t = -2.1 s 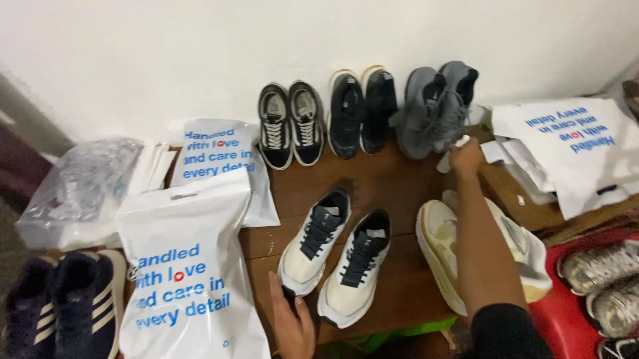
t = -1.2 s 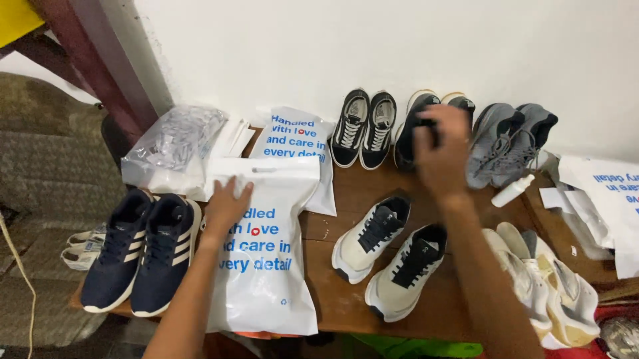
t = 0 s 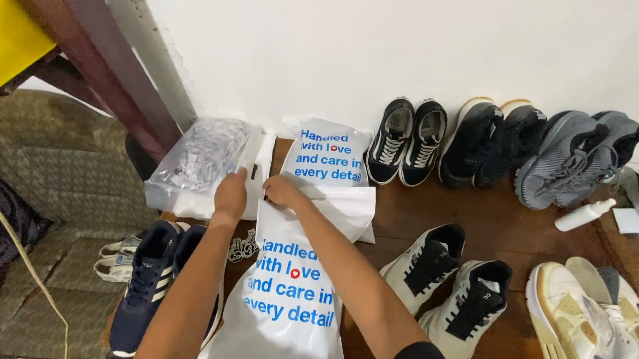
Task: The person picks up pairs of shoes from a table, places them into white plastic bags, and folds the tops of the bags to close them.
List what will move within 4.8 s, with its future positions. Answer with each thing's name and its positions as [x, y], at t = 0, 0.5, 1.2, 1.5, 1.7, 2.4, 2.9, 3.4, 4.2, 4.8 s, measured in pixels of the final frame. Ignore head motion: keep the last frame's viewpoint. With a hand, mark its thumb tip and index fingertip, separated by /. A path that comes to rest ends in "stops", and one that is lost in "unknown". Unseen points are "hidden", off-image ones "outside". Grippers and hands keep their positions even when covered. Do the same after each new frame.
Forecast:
white printed plastic bag: [260, 168] [259, 164] [259, 163] [260, 156] [261, 156] [259, 151] [262, 153] [264, 153] [265, 149] [280, 151]
left hand: [239, 187]/[242, 178] [253, 190]/[247, 188] [249, 186]/[246, 190] [243, 181]/[240, 180] [245, 180]/[242, 182] [239, 179]/[241, 180] [249, 186]/[256, 187] [253, 185]/[254, 173] [244, 180]/[245, 159] [244, 168]/[245, 155]
right hand: [265, 189]/[261, 186] [264, 181]/[264, 179] [265, 184]/[263, 178] [252, 172]/[256, 178] [250, 181]/[257, 181] [245, 171]/[243, 167] [256, 181]/[260, 166] [259, 176]/[257, 174] [263, 170]/[264, 158] [299, 157]/[295, 142]

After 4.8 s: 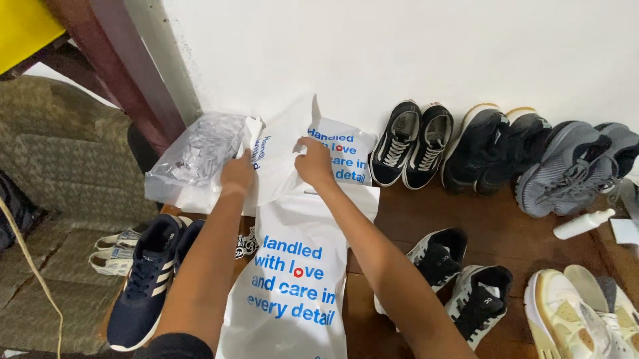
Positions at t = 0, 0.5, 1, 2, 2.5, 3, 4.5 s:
white printed plastic bag: [285, 148] [319, 154] [404, 199] [353, 242] [295, 287] [298, 290] [286, 299]
pair of white and black running shoes: [454, 285] [454, 285] [454, 285] [454, 285] [454, 285] [454, 285] [448, 296]
left hand: [246, 164]/[248, 150] [259, 160]/[252, 151] [248, 180]/[253, 175] [227, 207]/[217, 190] [319, 286]/[312, 265] [405, 287]/[399, 275] [371, 274]/[373, 263]
right hand: [303, 154]/[300, 140] [386, 132]/[372, 107] [513, 168]/[497, 143] [490, 281]/[490, 252] [413, 311]/[421, 289] [409, 303]/[413, 293] [458, 268]/[460, 264]

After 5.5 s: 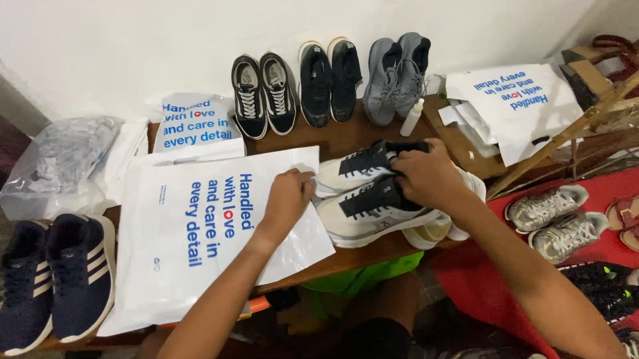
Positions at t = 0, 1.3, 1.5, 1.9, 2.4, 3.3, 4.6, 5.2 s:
white printed plastic bag: [220, 227] [235, 173] [232, 172] [237, 165] [239, 163] [248, 163] [287, 166] [289, 166]
pair of white and black running shoes: [377, 194] [332, 222] [329, 228] [318, 226] [312, 224] [311, 233] stops
left hand: [306, 182]/[314, 175] [327, 202]/[337, 193] [303, 206]/[306, 194] [276, 231]/[257, 214] [273, 241]/[252, 221] [273, 239]/[253, 223] [262, 224]/[254, 207] [259, 219]/[262, 219]
right hand: [398, 178]/[397, 169] [352, 222]/[354, 219] [340, 233]/[344, 230] [337, 229]/[339, 234] [337, 224]/[328, 225] [337, 182]/[336, 181] [344, 202]/[349, 199] [345, 199]/[342, 199]

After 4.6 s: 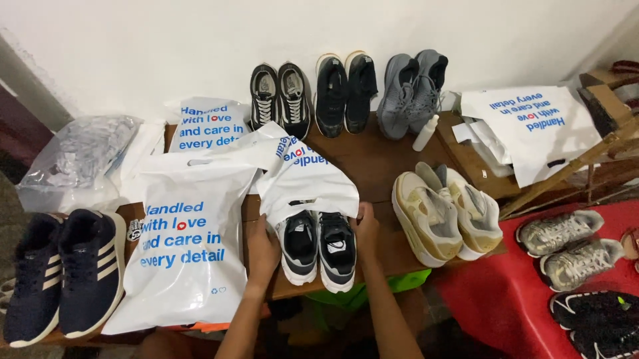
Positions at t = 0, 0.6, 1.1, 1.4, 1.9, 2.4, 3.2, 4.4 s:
white printed plastic bag: [300, 175] [301, 174] [308, 179] [307, 177] [304, 176] [304, 176] [304, 176] [319, 209]
pair of white and black running shoes: [318, 241] [318, 241] [318, 241] [318, 241] [318, 241] [316, 237] [317, 229] [318, 173]
left hand: [270, 230]/[263, 213] [267, 226]/[271, 225] [269, 227]/[271, 226] [269, 229]/[276, 226] [299, 262]/[301, 248] [304, 268]/[303, 248] [272, 250]/[270, 232] [269, 194]/[268, 184]
right hand: [353, 213]/[358, 211] [354, 211]/[351, 210] [357, 209]/[361, 209] [357, 218]/[356, 212] [350, 264]/[358, 239] [333, 268]/[341, 259] [371, 238]/[372, 217] [374, 188]/[378, 179]

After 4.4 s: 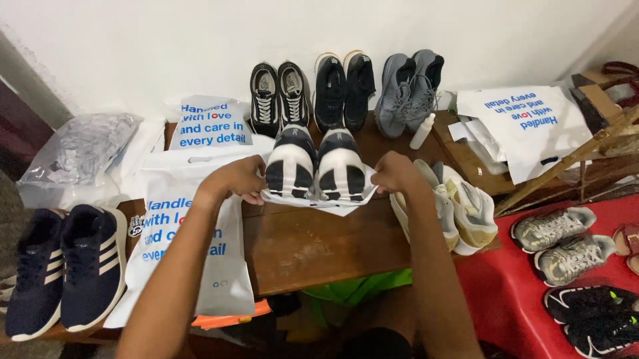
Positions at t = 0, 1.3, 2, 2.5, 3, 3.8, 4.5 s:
white printed plastic bag: [318, 202] [311, 164] [314, 155] [317, 162] [315, 164] [317, 159] [329, 87]
pair of white and black running shoes: [316, 168] [320, 119] [323, 207] [320, 218] [325, 204] [333, 105] hidden
left hand: [269, 188]/[268, 178] [274, 116]/[277, 109] [285, 196]/[287, 183] [279, 199]/[281, 198] [282, 205]/[283, 208] [275, 93]/[275, 104] [239, 17]/[247, 27]
right hand: [371, 182]/[375, 174] [374, 119]/[373, 125] [369, 198]/[367, 193] [361, 213]/[359, 215] [363, 199]/[365, 205] [385, 109]/[391, 115] [428, 37]/[418, 51]

